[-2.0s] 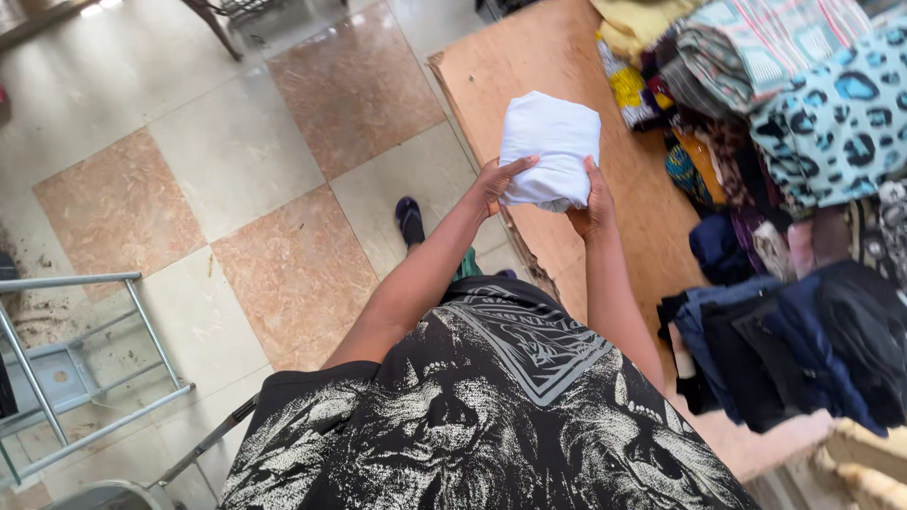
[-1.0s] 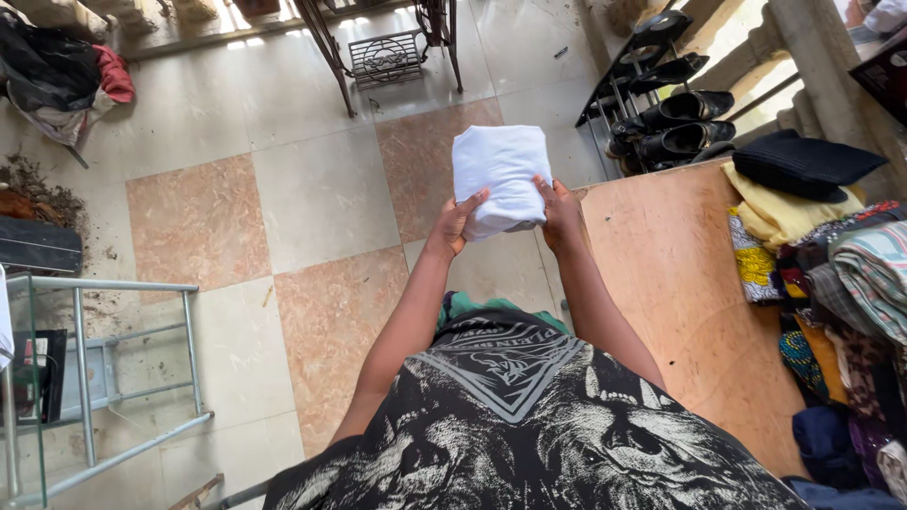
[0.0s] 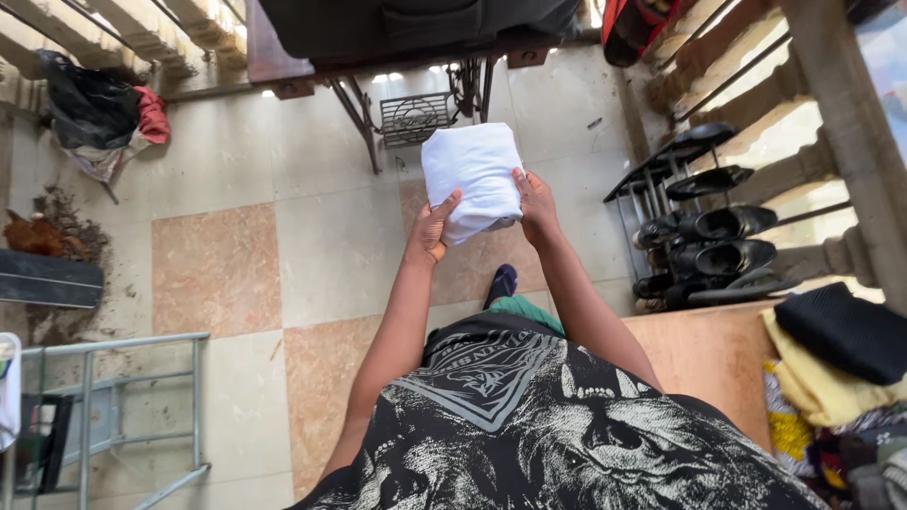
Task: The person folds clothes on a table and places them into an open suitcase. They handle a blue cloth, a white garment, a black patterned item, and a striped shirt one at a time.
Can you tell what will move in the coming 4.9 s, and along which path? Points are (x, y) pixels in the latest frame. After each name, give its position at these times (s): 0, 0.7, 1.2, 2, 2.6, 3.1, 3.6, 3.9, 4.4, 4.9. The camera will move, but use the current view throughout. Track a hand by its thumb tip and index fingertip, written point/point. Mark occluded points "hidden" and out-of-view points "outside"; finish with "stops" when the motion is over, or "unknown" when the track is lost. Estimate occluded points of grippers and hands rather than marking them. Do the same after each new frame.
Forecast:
folded white garment: (472, 181) (507, 68) outside outside outside outside outside outside outside outside
left hand: (459, 193)/(459, 187) (488, 45)/(488, 56) outside outside outside outside outside outside outside outside
right hand: (517, 169)/(504, 171) (556, 38)/(541, 43) outside outside outside outside outside outside outside outside

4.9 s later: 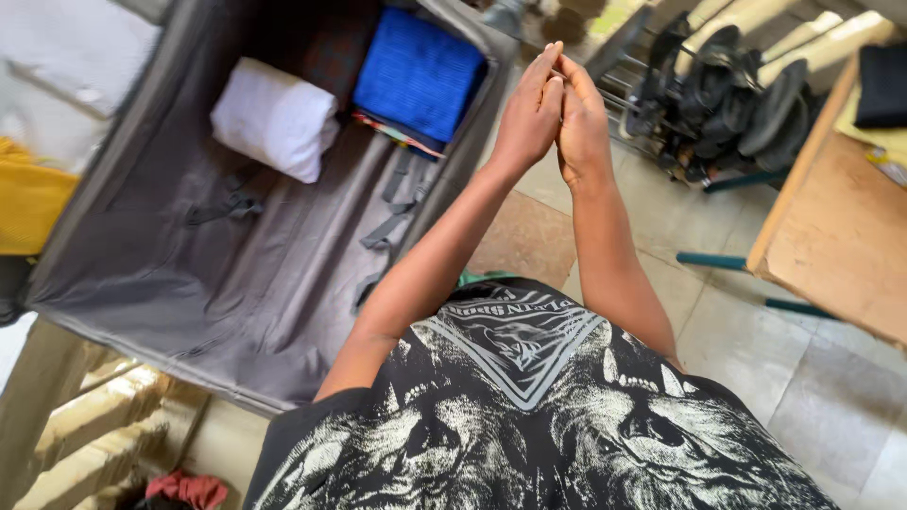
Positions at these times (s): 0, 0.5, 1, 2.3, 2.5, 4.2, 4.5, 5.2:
left hand: (554, 79)/(557, 44) (793, 253)/(786, 224) (890, 354)/(889, 342) outside outside outside outside outside
right hand: (564, 74)/(552, 47) (793, 250)/(806, 224) (906, 368)/(906, 343) outside outside outside outside outside

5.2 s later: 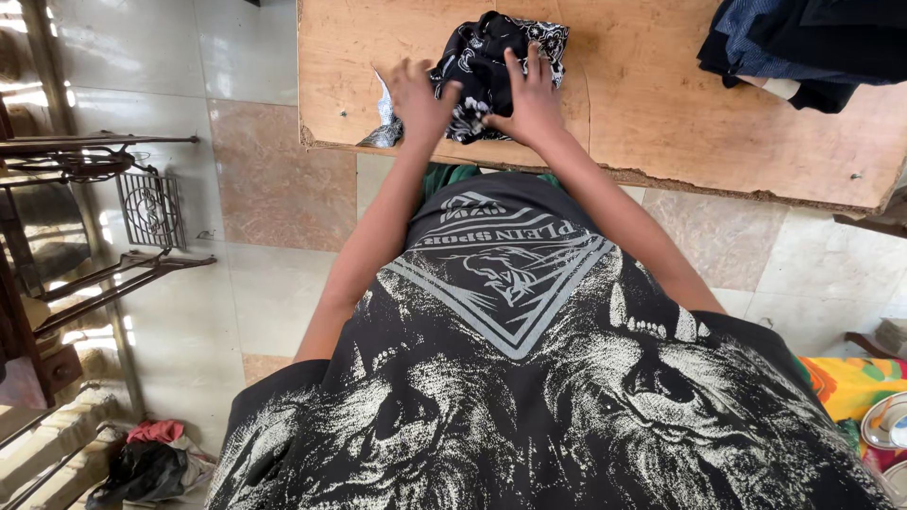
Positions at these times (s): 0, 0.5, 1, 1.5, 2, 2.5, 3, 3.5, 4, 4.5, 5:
black garment with white floral pattern: (489, 78) (483, 91) (459, 70) (455, 71) (478, 79) (501, 75) (505, 74) (512, 60) (515, 64) stops
left hand: (457, 91)/(427, 60) (465, 63)/(453, 39) (433, 111)/(435, 61) (426, 127)/(428, 72) (418, 114)/(418, 68) (368, 95)/(330, 85) (377, 119)/(366, 111) (427, 40)/(418, 39) (397, 57)/outside (396, 59)/(409, 38) (411, 56)/(388, 60)
right hand: (495, 115)/(514, 54) (494, 49)/(501, 22) (455, 124)/(508, 73) (520, 83)/(542, 61) (595, 111)/(637, 84) (543, 115)/(565, 63) (544, 121)/(567, 64) (543, 121)/(568, 60) (545, 132)/(565, 73) stops

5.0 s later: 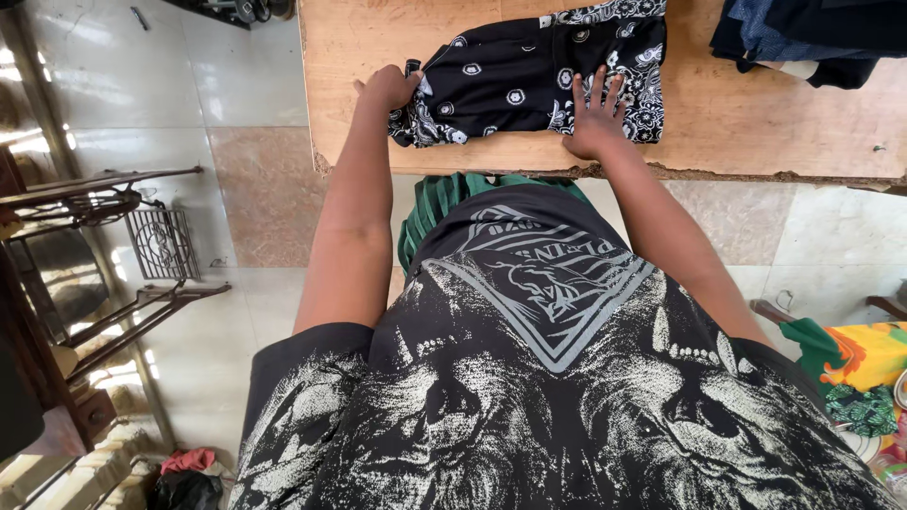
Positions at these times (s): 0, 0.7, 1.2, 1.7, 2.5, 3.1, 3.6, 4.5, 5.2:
black garment with white floral pattern: (527, 78) (526, 77) (523, 59) (523, 59) (534, 49) (524, 55) (521, 56) (514, 47) (494, 68)
left hand: (420, 76)/(395, 83) (453, 89)/(443, 58) (547, 66)/(559, 31) (590, 51)/(598, 40) (592, 61)/(624, 45) (583, 37)/outside (585, 84)/(605, 21) (555, 38)/(566, 36) (503, 60)/(491, 33)
right hand: (562, 141)/(578, 75) (616, 103)/(629, 63) (624, 30)/outside (640, 9)/outside (647, 25)/(642, 15) (632, 48)/(629, 28) (619, 7)/(642, 3) (593, 36)/(618, 12) (561, 66)/(593, 49)

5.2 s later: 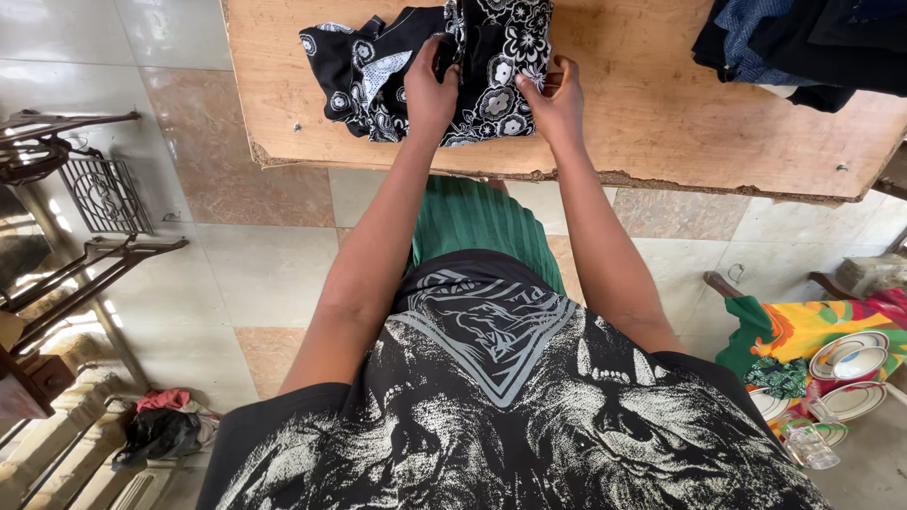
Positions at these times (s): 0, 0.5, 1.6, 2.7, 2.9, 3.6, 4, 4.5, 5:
black garment with white floral pattern: (446, 74) (442, 81) (440, 76) (377, 94) (366, 96) (350, 93) (353, 95) (351, 120) (262, 228)
left hand: (456, 66)/(443, 34) (471, 91)/(437, 70) (458, 125)/(447, 71) (317, 84)/(334, 79) (342, 82)/(338, 82) (335, 120)/(282, 123) (319, 88)/(319, 80) (286, 127)/(316, 114) (209, 260)/(240, 223)
right hand: (521, 78)/(559, 57) (475, 147)/(480, 71) (505, 80)/(530, 63) (354, 158)/(346, 111) (363, 126)/(352, 90) (361, 80)/(383, 28) (363, 68)/(382, 31) (376, 69)/(381, 77) (249, 198)/(253, 188)

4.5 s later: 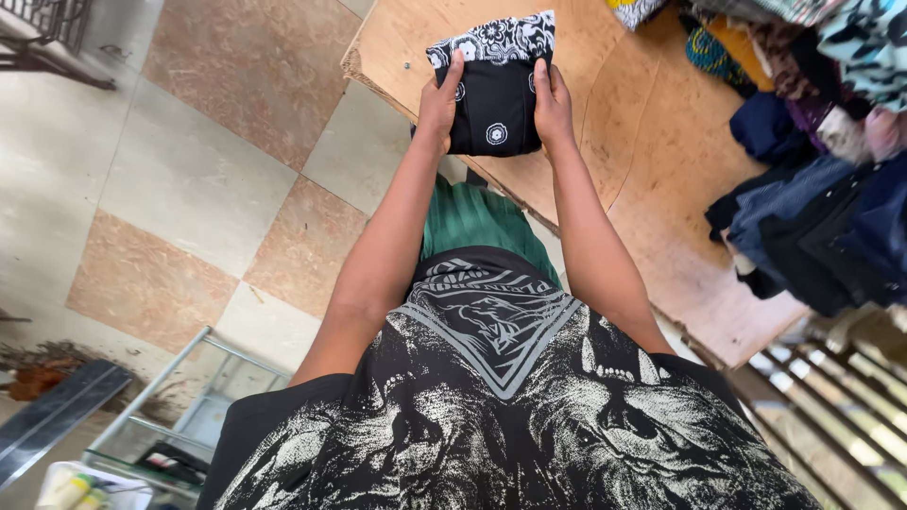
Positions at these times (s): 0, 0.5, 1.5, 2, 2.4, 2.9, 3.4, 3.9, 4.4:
black garment with white floral pattern: (493, 89) (382, 123) outside outside outside outside outside outside outside
left hand: (457, 56)/(468, 64) (316, 116)/(350, 104) outside outside outside outside outside outside outside
right hand: (542, 66)/(529, 75) (417, 88)/(406, 83) outside outside outside outside outside outside outside

